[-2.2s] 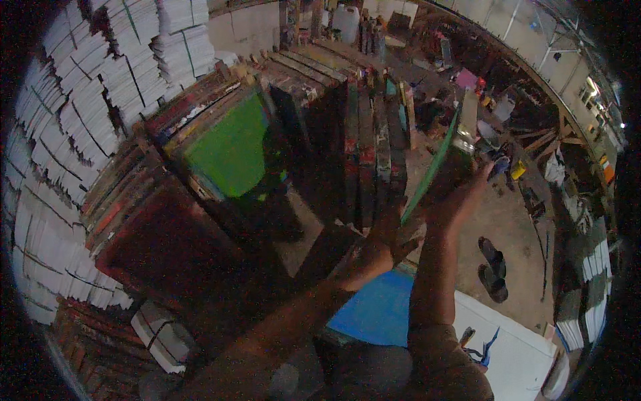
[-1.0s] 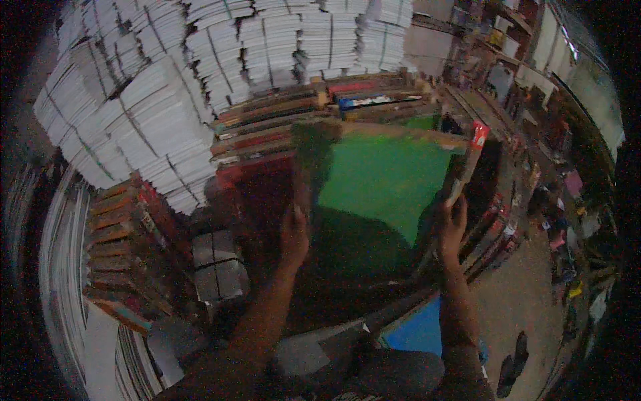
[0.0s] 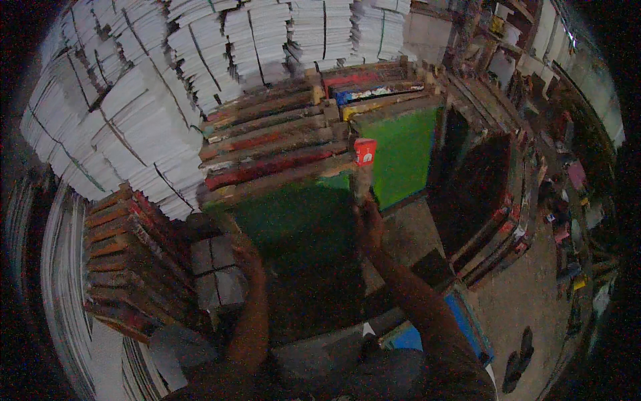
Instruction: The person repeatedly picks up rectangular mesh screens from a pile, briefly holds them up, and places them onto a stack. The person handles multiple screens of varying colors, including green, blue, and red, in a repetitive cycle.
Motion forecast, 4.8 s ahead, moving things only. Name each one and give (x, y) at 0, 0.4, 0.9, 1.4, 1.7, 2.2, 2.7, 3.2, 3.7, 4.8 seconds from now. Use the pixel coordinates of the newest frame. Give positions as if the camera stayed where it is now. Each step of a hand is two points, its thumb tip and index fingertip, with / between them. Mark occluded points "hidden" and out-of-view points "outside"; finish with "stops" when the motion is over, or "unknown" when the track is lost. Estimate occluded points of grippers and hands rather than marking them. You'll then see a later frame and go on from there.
green mesh screen with red label: (295, 231) (292, 229) (293, 230) (301, 228) (293, 230) (288, 230) (266, 213) stops
dark gray mesh screen: (523, 216) (523, 216) (523, 216) (523, 216) (523, 216) (523, 216) (523, 216) (522, 219) (542, 237) (420, 224)
left hand: (237, 246)/(238, 236) (234, 247)/(236, 238) (230, 244)/(234, 235) (234, 232)/(244, 230) (240, 235)/(249, 236) (233, 242)/(236, 240) (345, 233)/(344, 227) (467, 242)/(462, 241) (484, 283)/(488, 266) (350, 268)/(347, 249)
right hand: (356, 208)/(365, 192) (352, 214)/(368, 197) (359, 209)/(364, 195) (368, 201)/(359, 197) (366, 204)/(354, 200) (364, 202)/(354, 198) (424, 202)/(426, 191) (513, 247)/(514, 243) (541, 271)/(539, 267) (483, 224)/(503, 214)

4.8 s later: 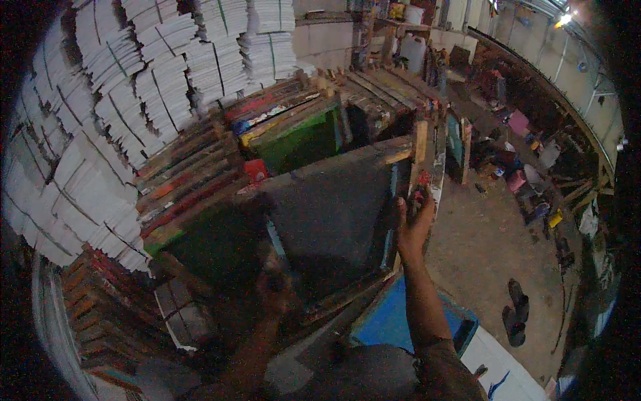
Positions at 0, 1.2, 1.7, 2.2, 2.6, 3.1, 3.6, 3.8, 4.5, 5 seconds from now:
dark gray mesh screen: (335, 221) (289, 207) (167, 181) (60, 222) (44, 268) (46, 263) (51, 259) (53, 258) (44, 270) (41, 270)
left hand: (288, 278)/(280, 261) (241, 232)/(247, 222) (138, 182)/(150, 167) (23, 220)/(39, 219) unknown
right hand: (401, 201)/(421, 185) (373, 177)/(384, 158) (338, 180)/(347, 160) (184, 206)/(186, 172) (84, 283)/(86, 257) (73, 273)/(76, 252) (75, 272)/(80, 249) (78, 269)/(86, 248) (73, 275)/(82, 255) (80, 254)/(85, 226)

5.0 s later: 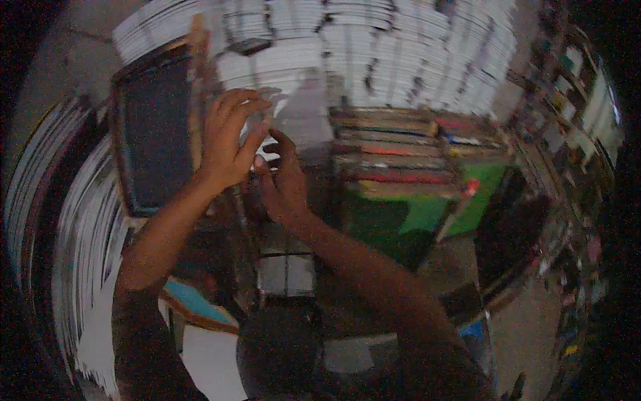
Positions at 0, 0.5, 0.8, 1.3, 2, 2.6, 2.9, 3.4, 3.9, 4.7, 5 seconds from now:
light blue screen with white-stained frame: (554, 251) (554, 251) (554, 251) (561, 257) (547, 234) (490, 218) (470, 216) (439, 219) (399, 250) (383, 242) (378, 241)
left hand: (262, 122)/(261, 100) (497, 173)/(492, 160) (529, 249)/(523, 241) (533, 275)/(530, 255) (490, 219)/(482, 206) (413, 189)/(416, 182) (401, 192)/(396, 180) (373, 201)/(364, 193) (338, 247)/(334, 241) (330, 238)/(320, 229) (326, 237)/(318, 224)
right hand: (257, 158)/(277, 133) (510, 174)/(519, 166) (547, 246)/(548, 252) (565, 243)/(557, 243) (583, 219)/(583, 219) (554, 207)/(555, 200) (542, 204)/(540, 197) (520, 202)/(514, 196) (477, 232)/(471, 224) (450, 229)/(449, 224) (446, 230)/(446, 226)

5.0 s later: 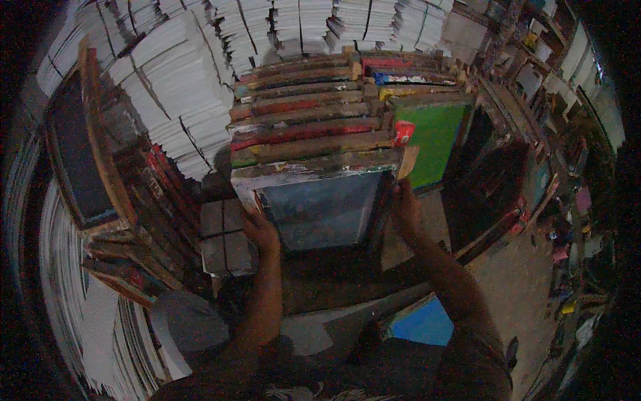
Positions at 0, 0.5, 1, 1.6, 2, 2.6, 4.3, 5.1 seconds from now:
light blue screen with white-stained frame: (320, 206) (324, 205) (324, 170) stops
gray-blue screen with red-marked corner: (515, 216) (515, 216) (515, 216) (544, 222) (532, 219) (457, 199) (328, 224) (295, 246)
left hand: (248, 209)/(245, 195) (255, 208)/(239, 201) (402, 213)/(394, 188) (493, 252)/(494, 220) (488, 206)/(475, 180) (376, 170)/(382, 153) (256, 222)/(248, 213) (189, 141)/(173, 127)
right hand: (395, 188)/(397, 184) (405, 183)/(401, 177) (534, 189)/(538, 187) (569, 199)/(554, 190) (577, 180)/(542, 166) (547, 163)/(536, 159) (405, 201)/(401, 191) (240, 165)/(249, 119)

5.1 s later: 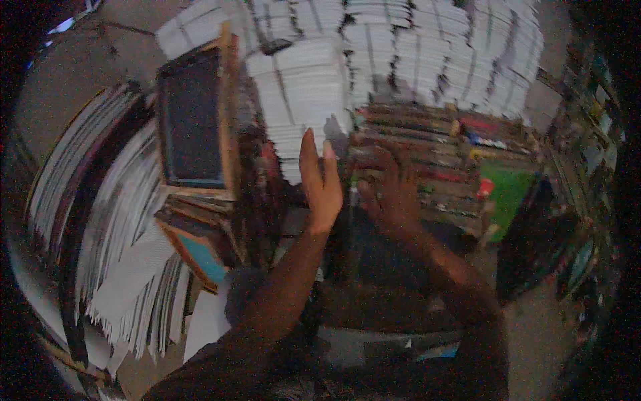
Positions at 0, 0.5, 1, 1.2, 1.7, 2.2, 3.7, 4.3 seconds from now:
dark gray mesh screen: (195, 120) (202, 118) (209, 119) (215, 112) (311, 88) (405, 207) (409, 259) (424, 258)
left hand: (326, 148)/(310, 131) (208, 127)/(200, 124) (179, 136)/(174, 132) (162, 131)/(157, 135) (190, 125)/(194, 121) (309, 241)/(307, 222) (343, 284)/(345, 268) (337, 319)/(345, 305)
right hand: (364, 181)/(381, 147) (235, 128)/(259, 110) (236, 119)/(254, 113) (243, 115)/(261, 105) (450, 128)/(461, 122) (469, 275)/(473, 266) (442, 290)/(441, 292) (455, 308)/(461, 295)

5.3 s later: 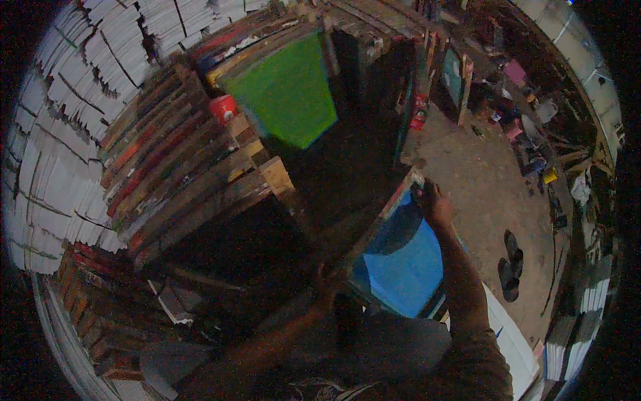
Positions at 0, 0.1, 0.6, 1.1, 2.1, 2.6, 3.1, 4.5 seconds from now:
bright blue mesh screen: (401, 256) (400, 249) (416, 218) (499, 167) hidden (530, 157) hidden (317, 89)
left hand: (352, 277)/(338, 261) (348, 271)/(334, 254) (329, 228)/(305, 199) (335, 153)/(309, 126) (452, 184)/(425, 151) (365, 178)/(338, 139) (298, 4)/outside (248, 94)/(229, 81)
right hand: (418, 191)/(424, 180) (416, 182)/(423, 168) (487, 134)/(506, 118) (517, 160)/(534, 152) (413, 246)/(414, 240) (483, 206)/(476, 190) (507, 157)/(533, 160) (356, 91)/(365, 89)

